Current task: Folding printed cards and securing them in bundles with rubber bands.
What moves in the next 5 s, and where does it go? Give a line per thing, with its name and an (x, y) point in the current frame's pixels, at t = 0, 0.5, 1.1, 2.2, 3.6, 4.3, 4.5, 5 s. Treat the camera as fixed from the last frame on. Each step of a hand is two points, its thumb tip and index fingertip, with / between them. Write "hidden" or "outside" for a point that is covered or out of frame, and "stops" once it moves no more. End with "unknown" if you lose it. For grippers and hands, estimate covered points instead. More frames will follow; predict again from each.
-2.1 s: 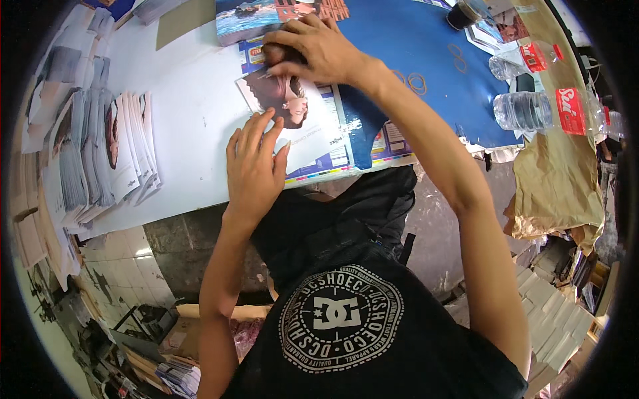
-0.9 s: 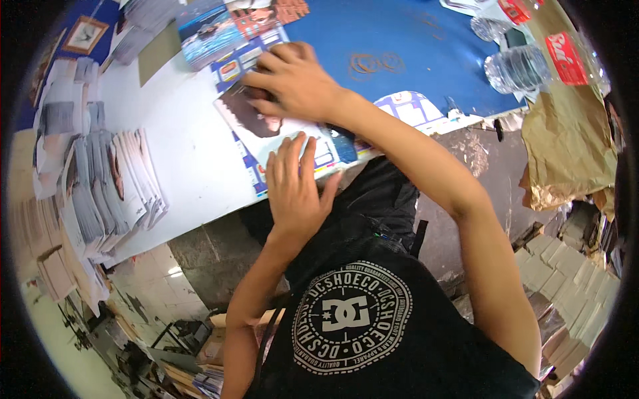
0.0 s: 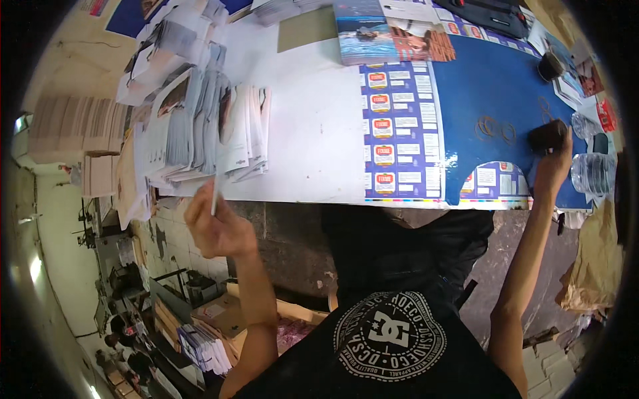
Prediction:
brown wooden pressing block: (547, 136) (541, 129) (541, 129) (541, 129) (541, 129) (399, 149) (374, 85) (434, 198)
printed card with woman's portrait: (219, 160) (227, 131) stops
printed card with woman's portrait: (389, 30) (389, 30) (359, 124) (385, 142) (390, 144) (387, 139) (391, 146) (385, 145)
left hand: (222, 187)/(214, 183) (229, 177)/(214, 161) (300, 141)/(300, 128) (357, 164)/(343, 142) (383, 170)/(379, 147) (385, 171)/(382, 150) (385, 170)/(383, 148) (389, 171)/(388, 146)
right hand: (551, 140)/(559, 118) (535, 93)/(558, 78) (358, 171)/(343, 139) (402, 165)/(398, 135) (469, 145)/(498, 115) (420, 161)/(402, 132) (390, 95)/(373, 71) (427, 213)/(431, 184)

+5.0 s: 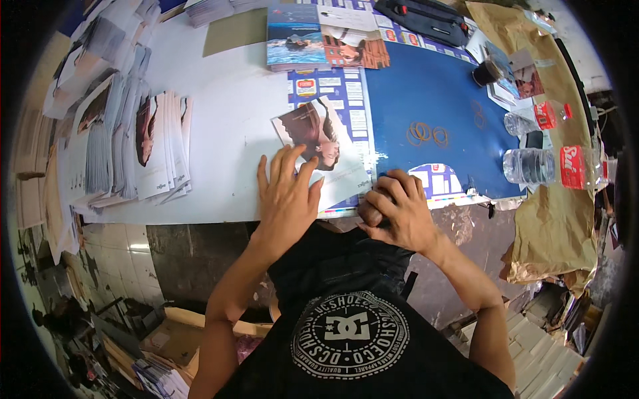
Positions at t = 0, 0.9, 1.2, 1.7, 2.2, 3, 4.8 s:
brown wooden pressing block: (377, 207) (382, 113) (458, 108) (468, 104) (468, 104) (468, 104) (454, 98)
printed card with woman's portrait: (321, 155) (308, 166) (147, 125) (152, 136) stops
printed card with woman's portrait: (323, 37) (323, 37) (323, 37) (324, 32) (333, 146) (326, 156) (329, 155)
left hand: (324, 180)/(324, 155) (318, 218)/(325, 201) (159, 179)/(152, 165) (213, 159)/(200, 134) (294, 157)/(277, 125) (295, 189)/(281, 156) (315, 180)/(312, 151)
right hand: (365, 219)/(369, 191) (371, 108)/(380, 93) (447, 103)/(458, 91) (314, 74)/(314, 32) (384, 159)/(399, 125) (331, 182)/(333, 147) (437, 105)/(452, 84)

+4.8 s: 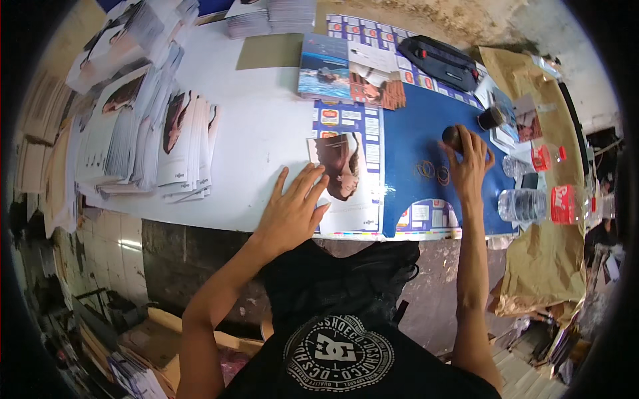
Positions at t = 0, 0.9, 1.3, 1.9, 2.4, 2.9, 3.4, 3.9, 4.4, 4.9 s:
brown wooden pressing block: (457, 140) (360, 175) (401, 212) (442, 181) (447, 180) (454, 183) (454, 183) (454, 183) (454, 183) (446, 179)
printed card with woman's portrait: (339, 183) (343, 183) (341, 177) (163, 116) (173, 133) stops
printed card with woman's portrait: (349, 71) (349, 71) (349, 71) (349, 71) (343, 69) (345, 184) (334, 177) (336, 178) (334, 175) (339, 177)
left hand: (323, 205)/(324, 177) (321, 202)/(322, 176) (366, 219)/(372, 194) (165, 189)/(152, 165) (310, 89)/(306, 57) (299, 231)/(296, 189) (305, 201)/(295, 168) (309, 200)/(298, 169) (325, 202)/(328, 178) (325, 202)/(329, 179)
right hand: (441, 145)/(456, 126) (348, 180)/(352, 158) (385, 218)/(394, 196) (434, 180)/(451, 162) (433, 180)/(458, 165) (431, 188)/(390, 178) (344, 204)/(343, 174) (342, 206)/(344, 176) (343, 206)/(345, 175) (431, 173)/(449, 160)

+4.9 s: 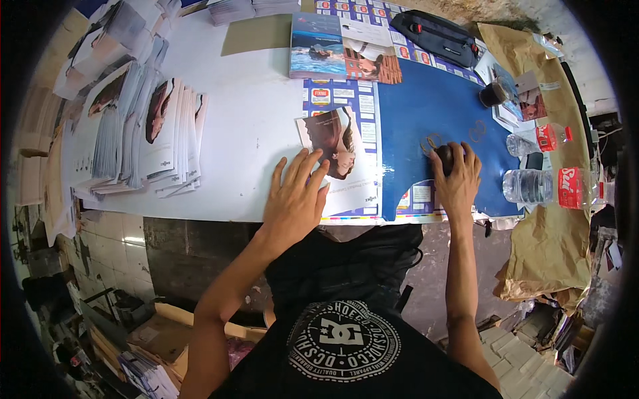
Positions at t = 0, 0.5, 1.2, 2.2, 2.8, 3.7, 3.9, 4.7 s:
brown wooden pressing block: (448, 159) (366, 174) (381, 218) (438, 125) (457, 132) stops
printed card with woman's portrait: (336, 160) (338, 159) (339, 160) (265, 150) (159, 124) stops
printed card with woman's portrait: (342, 48) (342, 48) (342, 48) (342, 48) (343, 42) (347, 174) (343, 174) (328, 167)
left hand: (323, 186)/(325, 161) (326, 187)/(327, 164) (326, 186)/(328, 161) (223, 197)/(227, 192) (183, 184)/(168, 159) (291, 185)/(261, 157) (287, 197)/(268, 171) (301, 192)/(284, 164)
right hand: (433, 153)/(452, 139) (349, 176)/(361, 158) (367, 219)/(373, 198) (416, 123)/(432, 110) (345, 85)/(358, 43) (410, 166)/(396, 155) (409, 165)/(372, 157) unknown

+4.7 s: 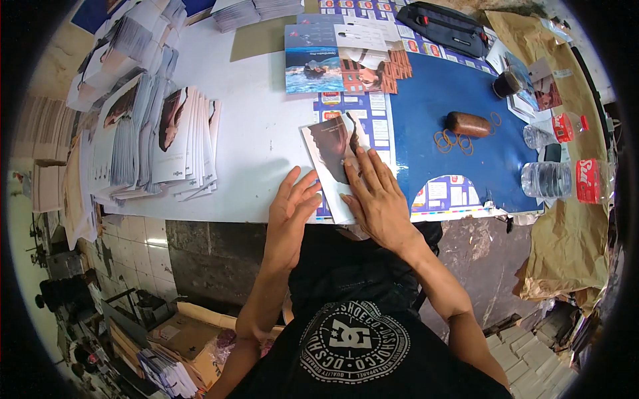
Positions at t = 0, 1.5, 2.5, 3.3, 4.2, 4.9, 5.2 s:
brown wooden pressing block: (468, 125) (348, 107) (351, 111) (450, 132) (461, 131) stops
printed card with woman's portrait: (339, 167) (346, 172) (347, 170) (182, 138) (176, 130) stops
printed card with woman's portrait: (338, 59) (338, 59) (338, 59) (338, 59) (345, 162) (330, 149) (333, 148)
left hand: (313, 192)/(297, 165) (331, 187)/(331, 165) (380, 237)/(383, 197) (195, 177)/(186, 164) (302, 218)/(286, 179) (315, 188)/(302, 156) (316, 186)/(303, 154)

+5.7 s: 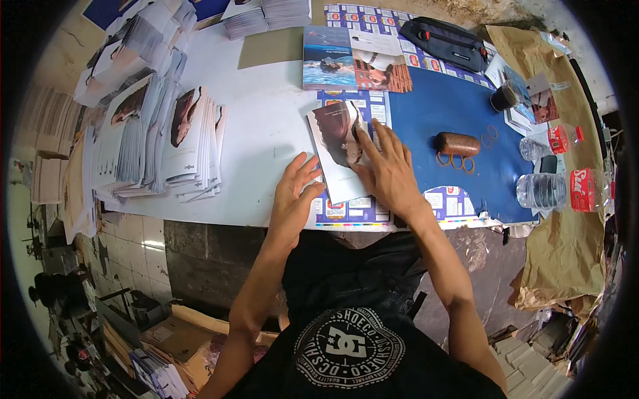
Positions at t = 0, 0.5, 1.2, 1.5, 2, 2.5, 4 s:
brown wooden pressing block: (457, 145) (457, 145) (457, 145) (457, 145) (444, 139) (349, 100) (441, 130)
printed card with woman's portrait: (344, 150) (340, 153) (339, 153) (340, 151) (348, 154) (357, 156) (179, 110)
left hand: (320, 182)/(305, 153) (316, 183)/(305, 153) (330, 178)/(316, 142) (342, 184)/(340, 159) (343, 187)/(340, 160) (349, 186)/(345, 161) (164, 184)/(156, 182)
right hand: (359, 162)/(360, 127) (357, 165)/(357, 131) (355, 165)/(355, 132) (357, 167)/(360, 130) (424, 142)/(437, 128) (336, 110)/(348, 90) (426, 127)/(442, 112)

